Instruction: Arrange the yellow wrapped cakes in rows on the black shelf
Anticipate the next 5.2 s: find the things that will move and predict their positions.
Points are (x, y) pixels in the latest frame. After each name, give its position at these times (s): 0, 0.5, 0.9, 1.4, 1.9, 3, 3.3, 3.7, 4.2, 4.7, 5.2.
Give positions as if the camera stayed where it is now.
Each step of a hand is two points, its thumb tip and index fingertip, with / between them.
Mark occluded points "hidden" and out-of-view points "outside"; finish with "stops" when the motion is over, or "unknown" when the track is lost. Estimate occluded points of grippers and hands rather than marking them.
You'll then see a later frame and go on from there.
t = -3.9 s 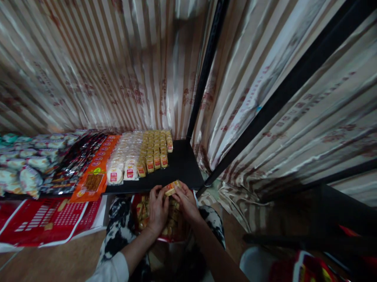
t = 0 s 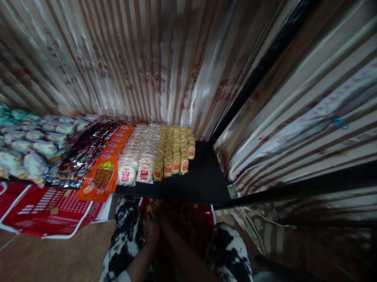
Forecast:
yellow wrapped cake: hidden hidden (171, 211) (186, 205) (199, 172) (190, 155) stops
left hand: (150, 220)/(154, 214) (158, 218)/(155, 210) (165, 219)/(162, 209) (185, 210)/(192, 197) (202, 184)/(199, 174) (198, 167)/(193, 161) (198, 168)/(193, 162) (200, 188)/(197, 179) (165, 226)/(165, 219) (163, 227)/(163, 223) (166, 232)/(166, 225)

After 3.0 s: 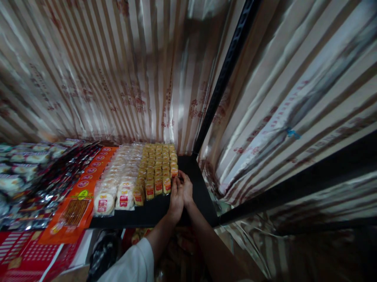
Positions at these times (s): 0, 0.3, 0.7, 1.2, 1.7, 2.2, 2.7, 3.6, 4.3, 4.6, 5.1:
yellow wrapped cake: hidden hidden hidden hidden hidden (155, 258) (169, 242) (178, 179) (174, 177) stops
left hand: (180, 184)/(176, 178) (179, 185)/(176, 179) (181, 208)/(179, 197) (149, 262)/(150, 252) (148, 263)/(149, 258) (151, 270)/(151, 259) (162, 258)/(164, 240) (181, 194)/(180, 186) (179, 192)/(177, 184) stops
right hand: (177, 178)/(177, 172) (177, 179)/(177, 172) (181, 195)/(181, 187) (160, 255)/(158, 245) (154, 261)/(154, 253) (159, 266)/(157, 255) (175, 254)/(172, 235) (181, 185)/(181, 176) (177, 183)/(177, 174) (178, 181)/(178, 173) (177, 175)/(173, 171)

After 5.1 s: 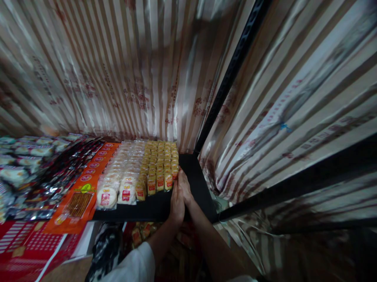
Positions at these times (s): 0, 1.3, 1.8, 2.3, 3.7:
left hand: (179, 187)/(178, 181) (146, 254)/(146, 248) (139, 253)/(144, 248) (157, 251)/(161, 244) (149, 211)/(153, 199)
right hand: (179, 171)/(175, 168) (156, 250)/(152, 250) (152, 254)/(145, 243) unknown

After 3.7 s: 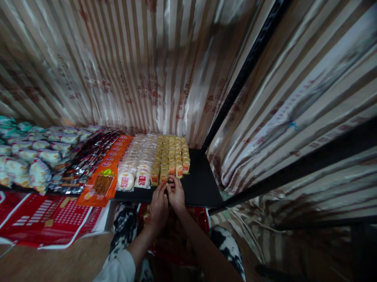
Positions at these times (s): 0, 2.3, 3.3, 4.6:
yellow wrapped cake: hidden (165, 216) (171, 218) (174, 176)
left hand: (163, 195)/(166, 186) (160, 218)/(160, 213) (163, 210)/(166, 212) (173, 196)/(175, 187)
right hand: (168, 184)/(168, 177) (174, 223)/(170, 213) (180, 221)/(177, 215) (175, 181)/(176, 176)

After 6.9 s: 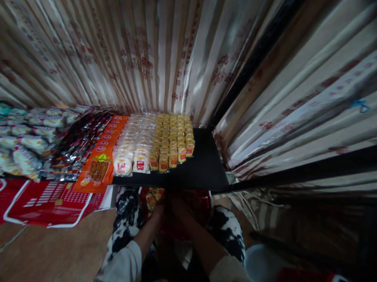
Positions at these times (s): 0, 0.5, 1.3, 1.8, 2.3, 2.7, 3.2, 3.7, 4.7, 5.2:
yellow wrapped cake: hidden hidden (177, 198) (190, 178) (193, 157) (192, 154) stops
right hand: (172, 200)/(167, 197) (169, 202)/(166, 196) (182, 204)/(178, 198) (193, 184)/(191, 176) (196, 161)/(196, 156) (195, 158)/(195, 153) (194, 158)/(194, 157) (194, 158)/(192, 158) (184, 196)/(179, 192) (164, 199)/(161, 198)

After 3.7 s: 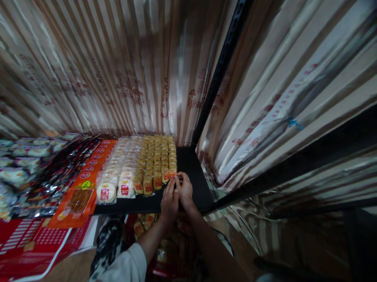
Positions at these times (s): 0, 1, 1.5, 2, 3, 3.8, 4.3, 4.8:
yellow wrapped cake: hidden hidden hidden hidden (168, 230) (168, 181) stops
left hand: (175, 190)/(175, 180) (164, 232)/(169, 220) (145, 227)/(147, 219) (146, 231)/(150, 222) (158, 233)/(166, 214) (166, 206)/(169, 192) (165, 203)/(169, 190) (165, 198)/(169, 187)
right hand: (177, 177)/(176, 177) (168, 220)/(164, 215) (152, 226)/(149, 225) unknown

